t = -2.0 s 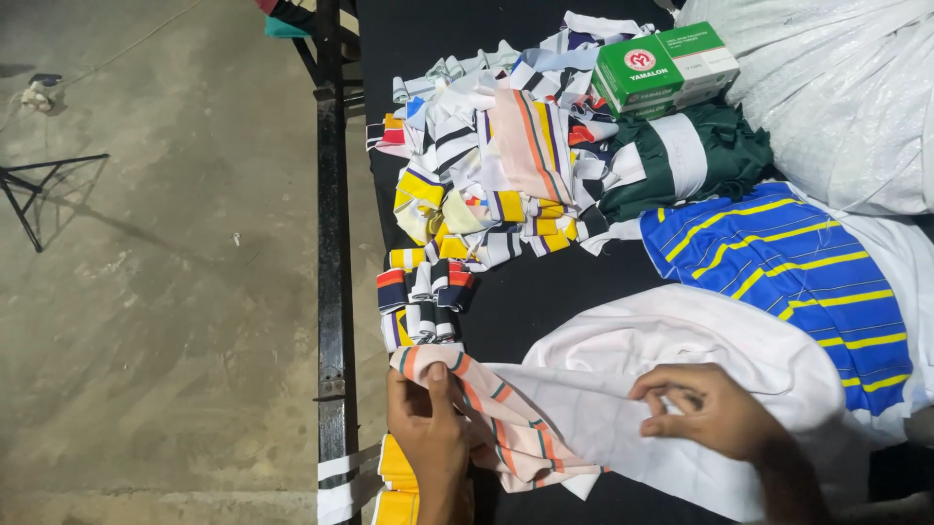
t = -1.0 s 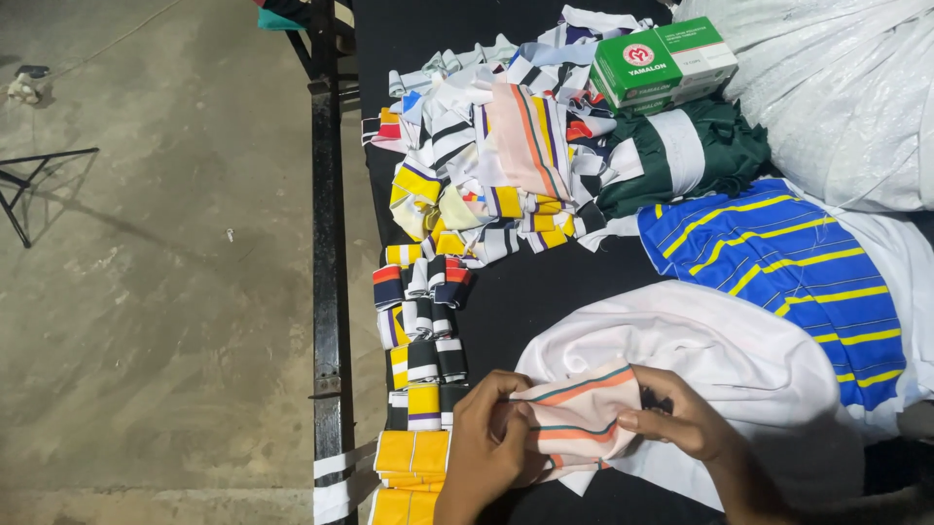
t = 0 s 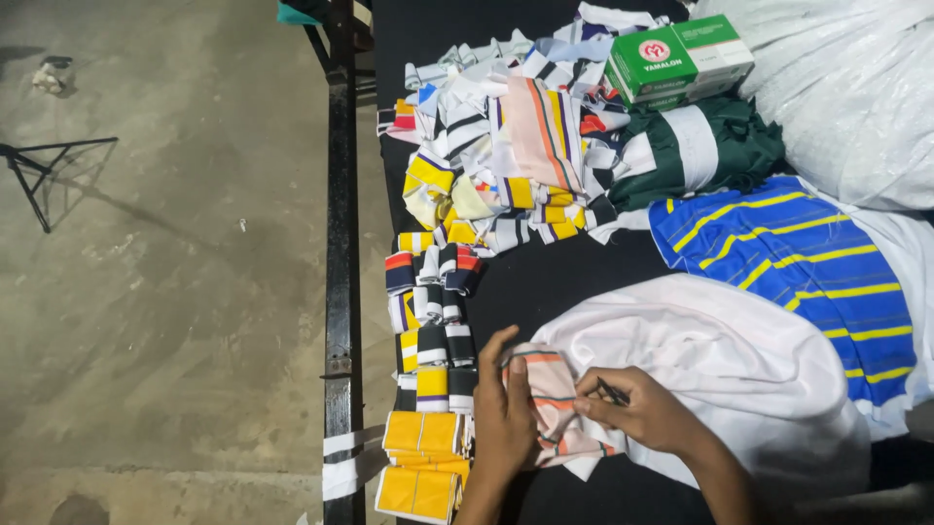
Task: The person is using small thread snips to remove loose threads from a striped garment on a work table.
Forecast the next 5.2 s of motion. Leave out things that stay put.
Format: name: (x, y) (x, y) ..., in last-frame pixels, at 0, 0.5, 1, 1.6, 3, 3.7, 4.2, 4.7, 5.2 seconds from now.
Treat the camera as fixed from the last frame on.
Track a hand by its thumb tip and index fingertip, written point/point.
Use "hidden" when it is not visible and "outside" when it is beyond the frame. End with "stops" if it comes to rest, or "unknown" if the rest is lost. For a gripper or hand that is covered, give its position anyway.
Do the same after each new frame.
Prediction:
pink striped and white garment: (598, 367) (593, 406) (610, 358) (663, 404) (589, 423) (591, 429) (590, 424) (591, 419) (592, 414)
small thread snips: (613, 394) (622, 392) (625, 392) (917, 359) (652, 377) (636, 376) stops
left hand: (514, 363)/(513, 330) (567, 389)/(558, 364) (574, 405)/(561, 345) (575, 446)/(601, 394) (598, 379)/(574, 374) (607, 392)/(588, 370) (593, 378)/(603, 364) (588, 375)/(585, 352) (589, 382)/(593, 357)
right hand: (572, 402)/(586, 417) (597, 405)/(573, 386) (571, 402)/(610, 415) (869, 331)/(857, 342) (612, 386)/(618, 399) (603, 381)/(606, 378) (612, 392)/(594, 377) (617, 376)/(599, 358) (613, 384)/(598, 368)

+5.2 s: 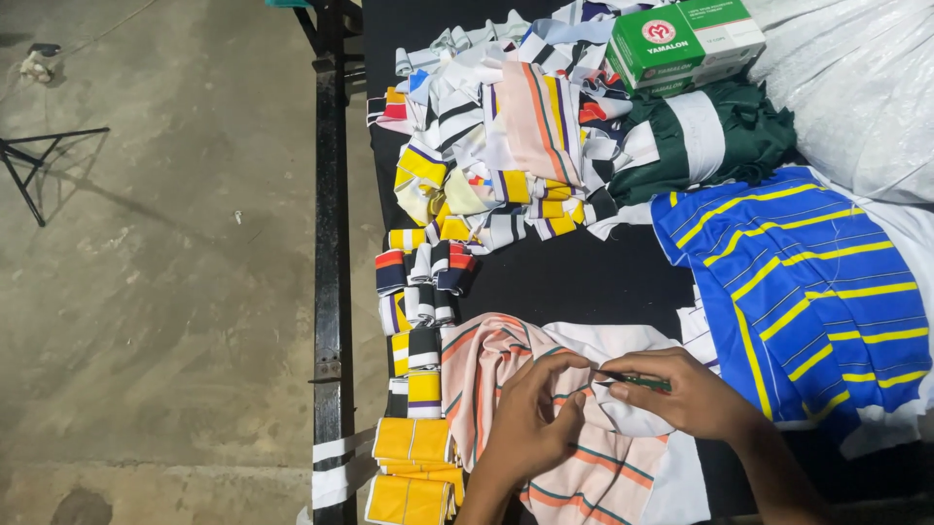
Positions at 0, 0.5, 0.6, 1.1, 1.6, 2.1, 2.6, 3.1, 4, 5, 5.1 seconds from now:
right hand: (611, 391)/(595, 373) (615, 395)/(596, 381) (615, 395)/(597, 382) (614, 404)/(598, 381) (618, 405)/(602, 376) (620, 387)/(603, 377) (619, 398)/(605, 386) (617, 403)/(603, 396) (618, 397)/(614, 401) (612, 401)/(603, 394) (612, 401)/(604, 395)

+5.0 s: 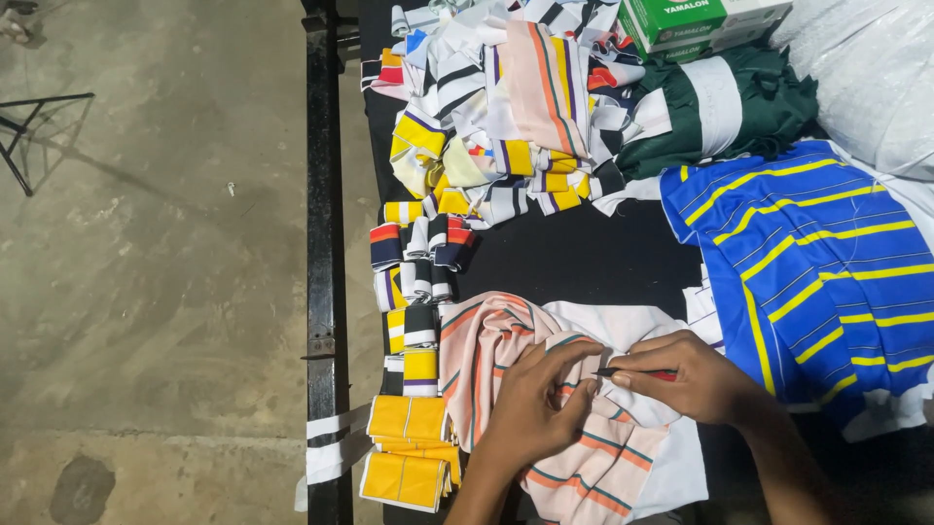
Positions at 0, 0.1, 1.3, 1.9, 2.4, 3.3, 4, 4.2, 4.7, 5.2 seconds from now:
right hand: (613, 383)/(603, 376) (612, 383)/(604, 376) (611, 381)/(607, 380) (612, 381)/(609, 384) (609, 381)/(600, 379) (621, 379)/(607, 374) (622, 385)/(612, 382) (619, 386)/(618, 390) (613, 386)/(617, 396) (620, 384)/(607, 384)

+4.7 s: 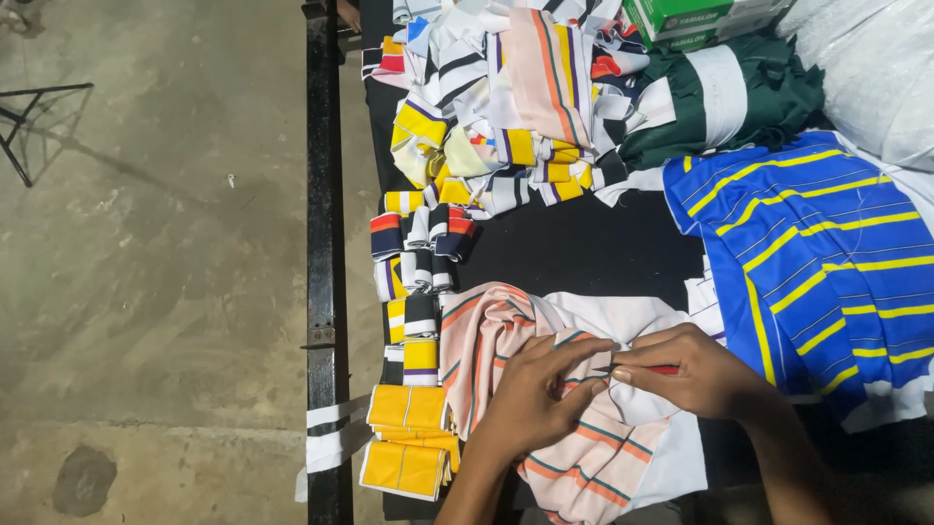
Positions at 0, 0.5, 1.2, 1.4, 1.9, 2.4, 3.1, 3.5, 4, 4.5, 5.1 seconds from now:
left hand: (605, 383)/(613, 348) (604, 382)/(614, 343) (605, 382)/(614, 345) (606, 382)/(615, 344) (605, 384)/(614, 347) (606, 384)/(615, 346) (607, 383)/(615, 347) (604, 383)/(614, 346) (587, 382)/(611, 342) (584, 393)/(618, 347) (583, 393)/(618, 348)
right hand: (613, 376)/(617, 386) (620, 374)/(607, 374) (615, 376)/(619, 384) (620, 378)/(617, 382) (611, 379)/(610, 384) (612, 375)/(642, 389) (608, 380)/(618, 393) (608, 379)/(623, 394) (614, 378)/(604, 377) (608, 379)/(629, 396) (608, 380)/(628, 396)

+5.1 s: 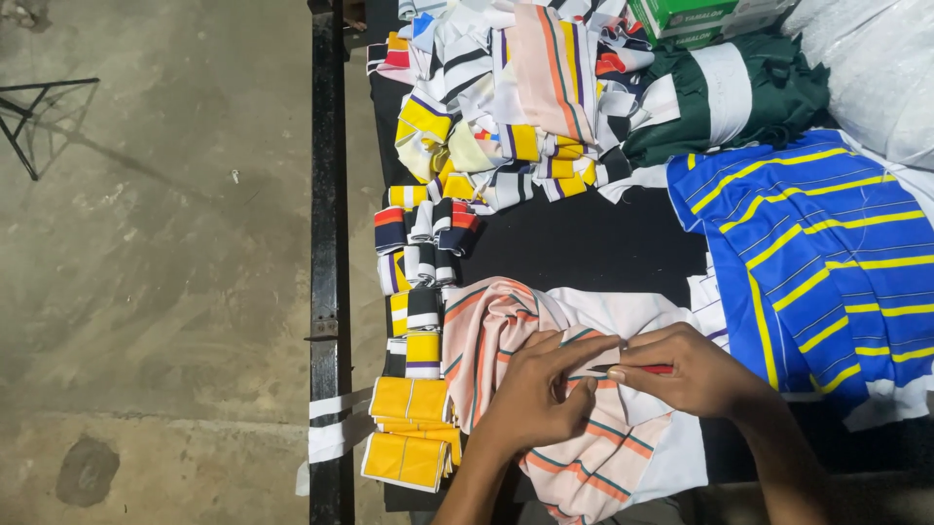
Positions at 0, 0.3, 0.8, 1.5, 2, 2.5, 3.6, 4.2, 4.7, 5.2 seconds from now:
right hand: (609, 375)/(629, 391) (609, 373)/(647, 388) (610, 375)/(605, 382) (607, 374)/(648, 387) (615, 376)/(623, 388) (607, 375)/(637, 393) (606, 377)/(626, 394) (602, 378)/(636, 394) (607, 380)/(587, 369) (601, 378)/(615, 394)

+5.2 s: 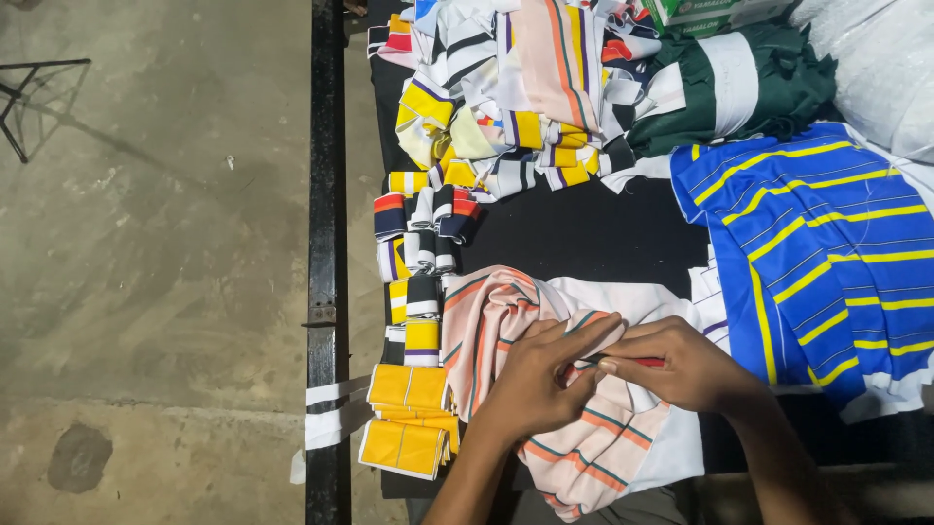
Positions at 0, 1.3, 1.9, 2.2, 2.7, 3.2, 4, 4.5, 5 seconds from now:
small thread snips: (625, 360) (683, 340) (729, 328) (696, 329) (661, 314) (653, 349) (645, 356) (650, 347) (646, 348)
left hand: (600, 371)/(618, 319) (603, 362)/(608, 326) (593, 396)/(558, 391) (572, 339)/(566, 280) (597, 359)/(592, 346) (599, 352)/(596, 345) (591, 346)/(600, 336) stops
right hand: (602, 368)/(616, 384) (646, 355)/(644, 353) (704, 349)/(694, 353) (666, 349)/(663, 354) (635, 323)/(632, 306) (633, 370)/(612, 343) (626, 380)/(604, 348) (635, 358)/(611, 339) (627, 364)/(607, 346)

